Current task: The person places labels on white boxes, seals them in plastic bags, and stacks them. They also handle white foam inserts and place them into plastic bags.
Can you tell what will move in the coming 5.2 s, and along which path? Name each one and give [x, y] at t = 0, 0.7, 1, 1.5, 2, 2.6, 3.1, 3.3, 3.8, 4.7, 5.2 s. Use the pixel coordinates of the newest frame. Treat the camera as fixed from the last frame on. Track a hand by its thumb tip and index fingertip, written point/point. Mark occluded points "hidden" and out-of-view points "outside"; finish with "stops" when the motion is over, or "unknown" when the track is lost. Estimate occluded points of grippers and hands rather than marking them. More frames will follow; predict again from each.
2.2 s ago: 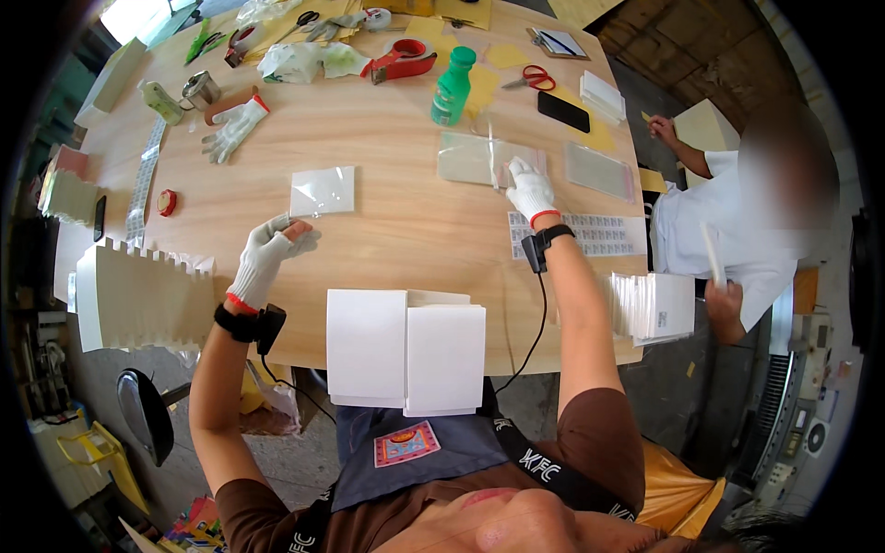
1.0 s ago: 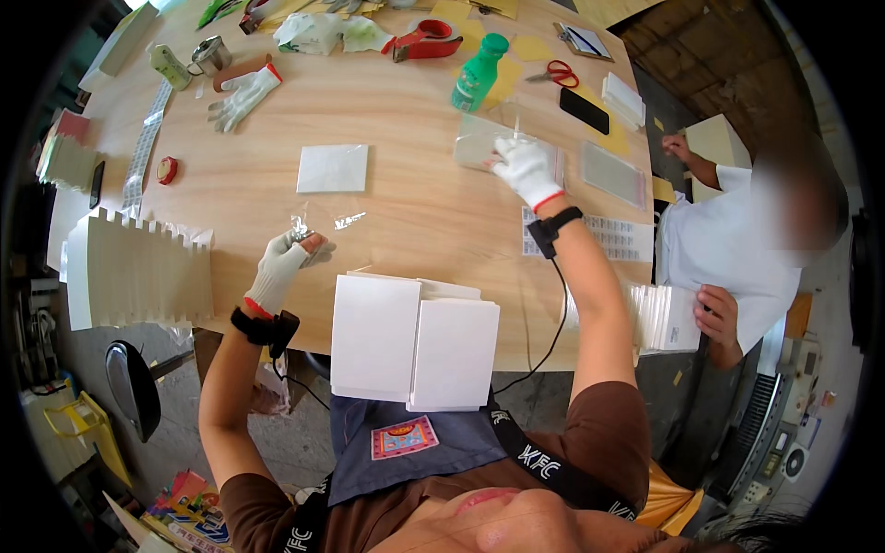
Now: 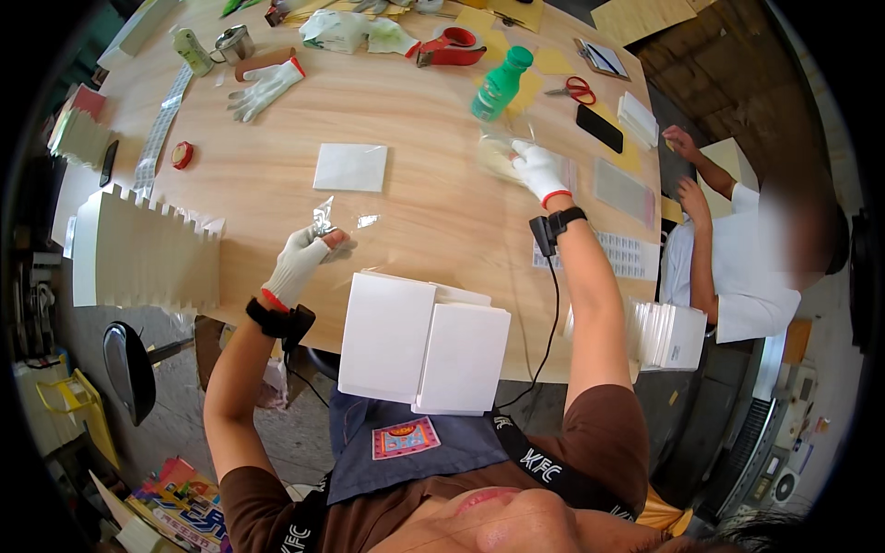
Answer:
stack of clear plastic bags: [520, 159] [511, 138] [529, 128] [578, 110] [642, 351] [261, 464] [212, 516] [194, 526] [175, 528] [131, 479] [103, 460]
single clear plastic bag: [344, 227] [334, 217] [327, 210] [282, 213] [228, 271] [235, 498] hidden hidden hidden hidden hidden
left hand: [337, 233]/[345, 236] [338, 222]/[348, 223] [329, 224]/[340, 225] [284, 222]/[300, 210] [224, 300]/[243, 270] [216, 490]/[160, 475] [205, 533]/[196, 523] [194, 551]/[188, 539] [169, 541]/[165, 531] [123, 477]/[123, 468] [98, 460]/[99, 453]
right hand: [511, 156]/[513, 147] [530, 138]/[530, 131] [557, 130]/[559, 138] [607, 113]/[601, 101] [732, 362]/[729, 299] [252, 469]/[239, 454] [192, 526]/[183, 517] [170, 531]/[165, 527] [154, 529]/[144, 516] [120, 481]/[117, 483] [103, 466]/[99, 469]

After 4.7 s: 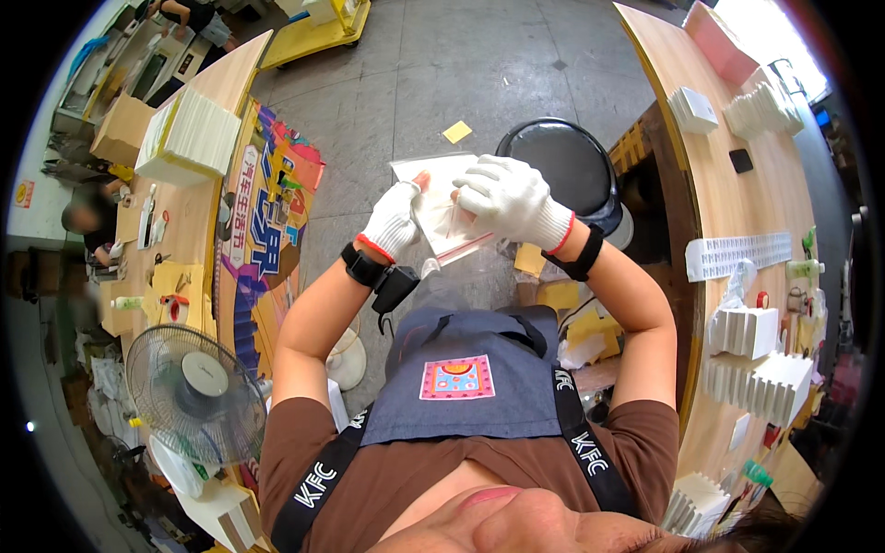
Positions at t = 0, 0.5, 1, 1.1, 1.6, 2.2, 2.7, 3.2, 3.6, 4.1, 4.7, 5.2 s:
stack of clear plastic bags: [442, 207] [422, 107] [465, 98] [473, 101] [475, 82] [456, 34] [486, 27] [573, 37] [636, 60] [679, 44] [685, 33] [683, 61]
single clear plastic bag: hidden hidden hidden hidden hidden [455, 68] [488, 63] [560, 68] [597, 96] [682, 102] [637, 46] [631, 58]
left hand: [421, 171]/[435, 171] [414, 92]/[424, 95] [456, 86]/[467, 90] [462, 84]/[474, 90] [444, 49]/[462, 55] [430, 12]/[449, 19] [474, 6]/[487, 14] [570, 17]/[576, 27] [639, 43]/[641, 54] [683, 32]/[686, 41] [686, 16]/[689, 24] [677, 52]/[680, 57]
right hand: [472, 206]/[471, 198] [445, 128]/[437, 112] [482, 106]/[481, 92] [494, 95]/[495, 84] [515, 111]/[494, 116] [482, 55]/[474, 54] [515, 55]/[519, 51] [579, 78]/[584, 74] [615, 109]/[626, 117] [677, 106]/[674, 105] [646, 50]/[656, 49] [649, 70]/[649, 68]

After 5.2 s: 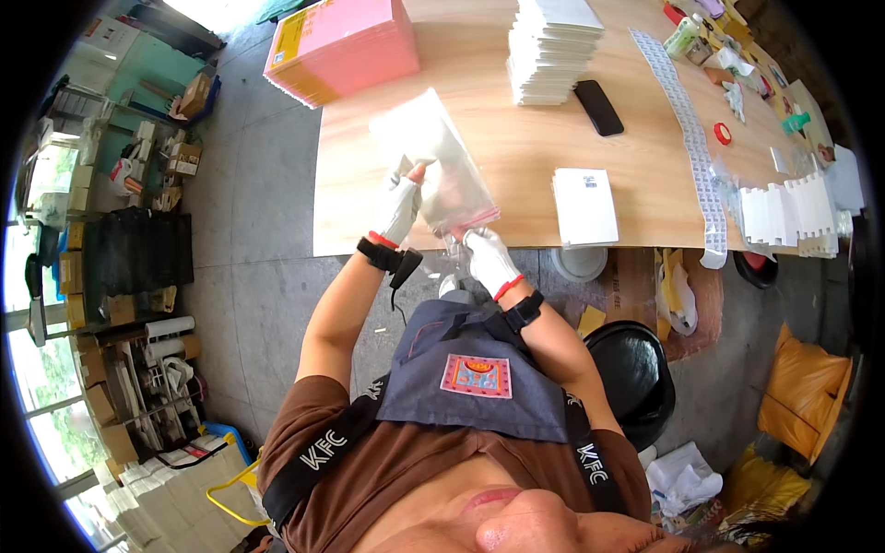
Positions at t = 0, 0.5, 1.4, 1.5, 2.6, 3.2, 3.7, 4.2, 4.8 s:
stack of clear plastic bags: [436, 162] [447, 179] [425, 167] [415, 165] [436, 184] stops
single clear plastic bag: [440, 263] [423, 273] [424, 273] [428, 276] [481, 307] [471, 302] [464, 299] [467, 295] [487, 282]
left hand: [419, 168]/[423, 162] [459, 218]/[459, 205] [419, 193]/[427, 189] [409, 183]/[420, 180] [433, 229]/[435, 213] [435, 224]/[438, 211] [434, 218]/[438, 209] [435, 220]/[436, 214] [447, 224]/[445, 204]
right hand: [459, 234]/[451, 229] [459, 239]/[455, 234] [434, 249]/[439, 230] [438, 255]/[443, 233] [514, 291]/[510, 286] [510, 290]/[505, 284] [508, 293]/[503, 287] [509, 298]/[502, 294] [527, 260]/[524, 258]

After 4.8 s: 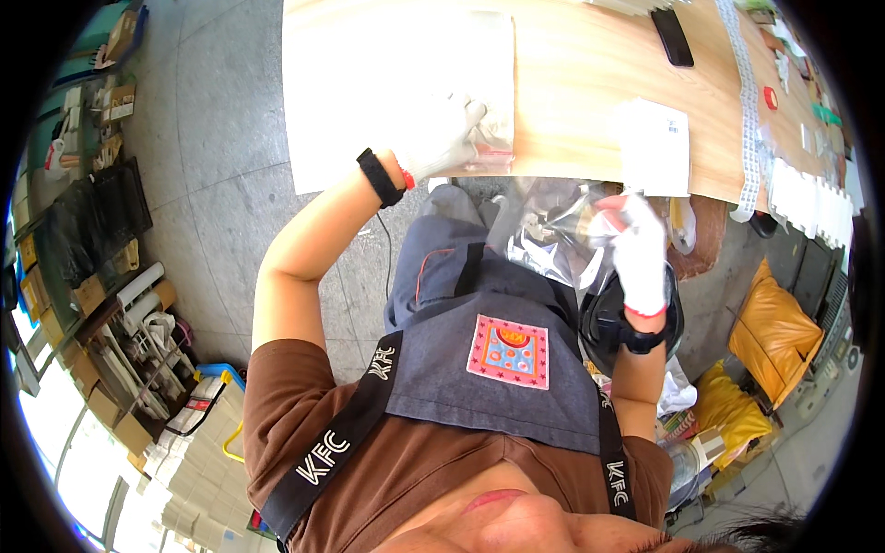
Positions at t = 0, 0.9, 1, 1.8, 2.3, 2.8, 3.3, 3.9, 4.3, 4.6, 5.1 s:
single clear plastic bag: [549, 229] [547, 205] [540, 204] [472, 148] [474, 141] hidden hidden hidden hidden hidden [491, 201]
left hand: [481, 137]/[479, 111] [461, 140]/[471, 117] [462, 143]/[476, 124] [458, 131]/[465, 114] [458, 131]/[467, 113] [466, 144]/[473, 117] [456, 130]/[464, 115] [442, 123]/[478, 88] [445, 126]/[453, 115] stops
right hand: [604, 213]/[597, 207] [583, 129]/[618, 106] [574, 144]/[595, 120] [503, 134]/[502, 123] [495, 132]/[495, 122] outside outside [512, 156]/[507, 139] [516, 135]/[520, 122] [498, 144]/[494, 121] [516, 171]/[514, 164]

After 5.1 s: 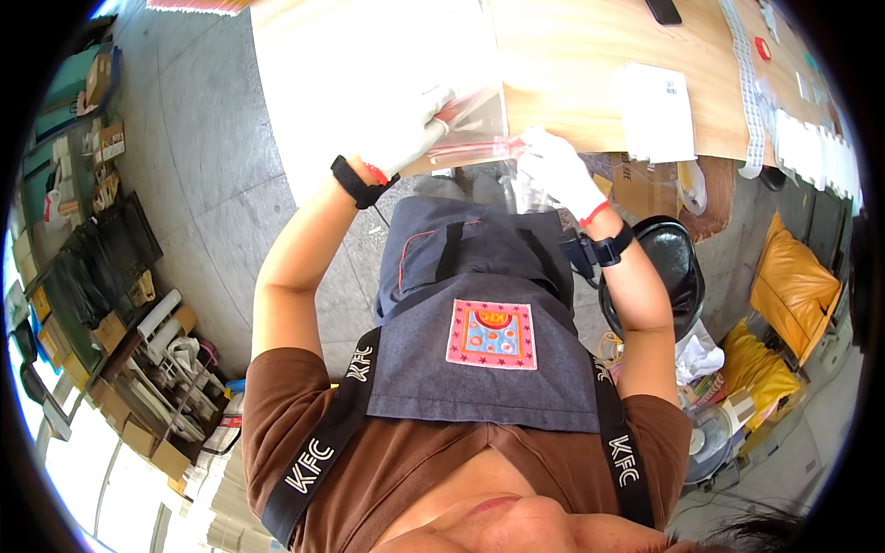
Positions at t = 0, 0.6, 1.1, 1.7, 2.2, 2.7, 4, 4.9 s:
stack of clear plastic bags: [459, 76] [458, 74] [452, 70] [455, 72] [458, 72] [456, 77] [445, 73] [470, 54]
single clear plastic bag: [495, 187] [480, 151] [445, 149] [447, 184] [446, 172] [449, 197] [441, 163] [595, 247]
left hand: [442, 117]/[442, 109] [437, 112]/[443, 99] [436, 111]/[445, 95] [437, 112]/[444, 100] [443, 119]/[453, 103] [437, 119]/[448, 100] [441, 117]/[449, 99] [421, 40]/[417, 12]
right hand: [515, 153]/[513, 146] [523, 113]/[514, 97] [468, 111]/[480, 120] [477, 128]/[481, 127] [473, 118]/[487, 120] [488, 141]/[491, 141] [470, 121]/[480, 120] [648, 229]/[637, 211]

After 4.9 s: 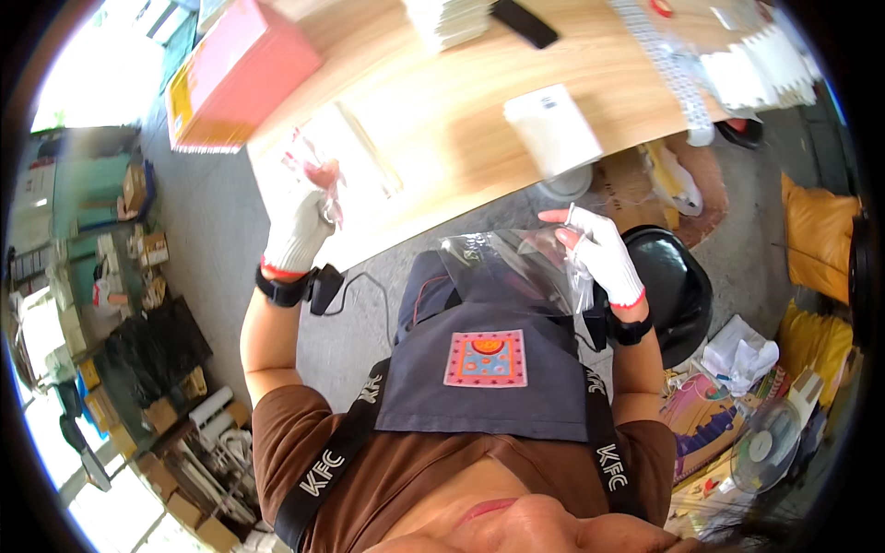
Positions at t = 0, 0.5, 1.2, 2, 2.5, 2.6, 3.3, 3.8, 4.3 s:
stack of clear plastic bags: [342, 163] [638, 32] [607, 77] stops
single clear plastic bag: [514, 270] [658, 273] [680, 257] [658, 235] [662, 233] [666, 222] [666, 240] [644, 253] [649, 242]
left hand: [322, 162]/[322, 142] [609, 35]/[614, 22] [600, 157]/[618, 145] [658, 229]/[648, 220] [659, 212]/[673, 177] [663, 221]/[685, 185] [663, 238]/[668, 223] [627, 267]/[635, 257] [632, 251]/[632, 232]
right hand: [561, 235]/[545, 223] [710, 267]/[702, 254] [717, 259]/[711, 246] [679, 233]/[681, 214] [678, 228]/[671, 232] [673, 229]/[669, 232] [677, 247]/[680, 242] [647, 279]/[657, 269] [663, 275]/[672, 275]

